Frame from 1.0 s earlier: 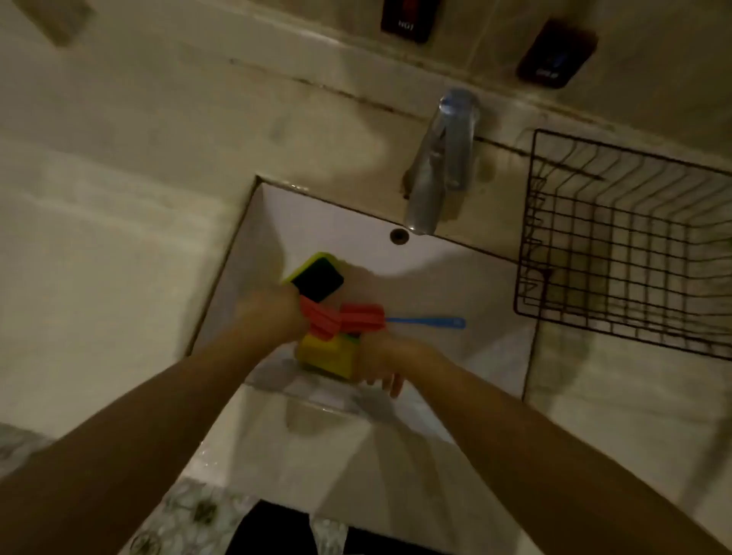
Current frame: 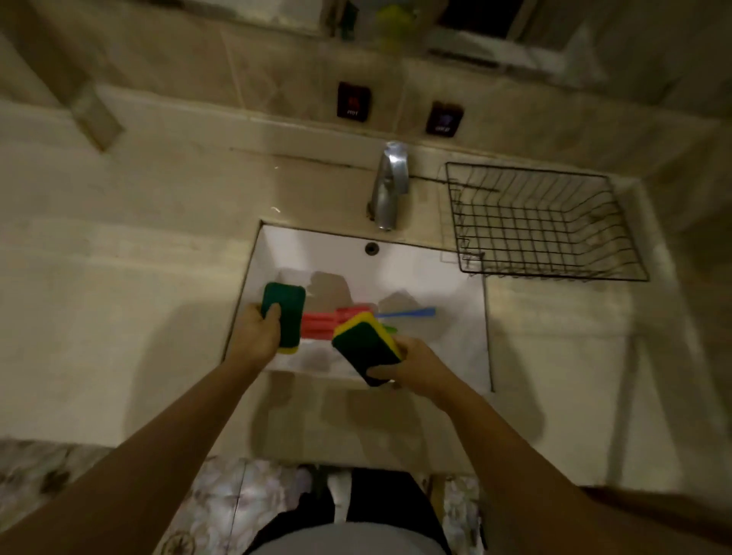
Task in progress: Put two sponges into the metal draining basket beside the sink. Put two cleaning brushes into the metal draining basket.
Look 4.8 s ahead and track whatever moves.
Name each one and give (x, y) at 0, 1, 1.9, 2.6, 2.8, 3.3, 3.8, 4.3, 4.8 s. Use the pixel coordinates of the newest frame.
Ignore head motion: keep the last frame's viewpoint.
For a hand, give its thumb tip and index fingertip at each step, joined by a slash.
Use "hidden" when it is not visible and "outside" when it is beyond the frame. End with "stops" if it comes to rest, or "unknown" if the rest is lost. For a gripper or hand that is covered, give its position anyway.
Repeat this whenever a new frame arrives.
green and yellow sponge: (284, 315) (407, 319) (478, 212) (487, 211) (500, 205) (487, 200) stops
green and yellow sponge: (367, 347) (497, 341) (484, 208) (485, 214) stops
red sponge brush with blue handle: (377, 314) (377, 314) (377, 314) (377, 314) (377, 314) (377, 314) (377, 314) (381, 343) (413, 303)
red sponge brush with green handle: (326, 327) (326, 327) (326, 327) (326, 327) (326, 327) (326, 327) (326, 327) (336, 361) (334, 348)
left hand: (275, 305)/(279, 311) (395, 328)/(396, 292) (473, 205)/(465, 206) (481, 207)/(475, 202) (487, 207)/(485, 202) (461, 245)/(454, 239) (397, 277)/(408, 284) (394, 340)/(395, 338) (391, 340)/(389, 336)
right hand: (370, 373)/(374, 351) (510, 358)/(506, 337) (497, 204)/(503, 201) (504, 207)/(494, 203) (515, 209)/(506, 198) (500, 201)/(497, 196) (503, 246)/(484, 250) (418, 350)/(408, 338) (428, 332)/(432, 339)

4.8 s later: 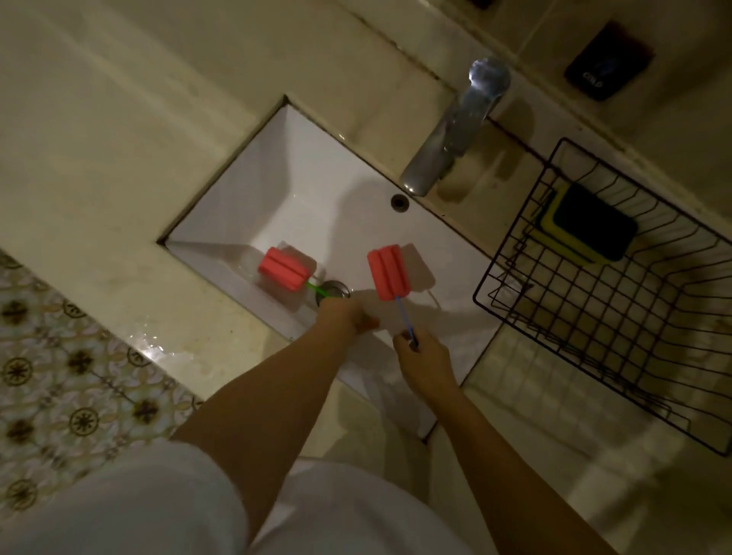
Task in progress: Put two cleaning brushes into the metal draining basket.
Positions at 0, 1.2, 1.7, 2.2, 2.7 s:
red sponge brush with blue handle: (399, 298) (596, 288) (590, 282) outside outside
red sponge brush with green handle: (310, 285) (449, 223) (449, 224) (482, 256) (583, 317)
left hand: (364, 315)/(364, 310) (520, 280)/(518, 289) (522, 278)/(524, 289) (553, 327)/(554, 340) (504, 272)/(485, 265)
right hand: (399, 335)/(398, 346) (608, 311)/(595, 300) (577, 296)/(583, 293) (562, 303)/(559, 292) (624, 336)/(608, 325)

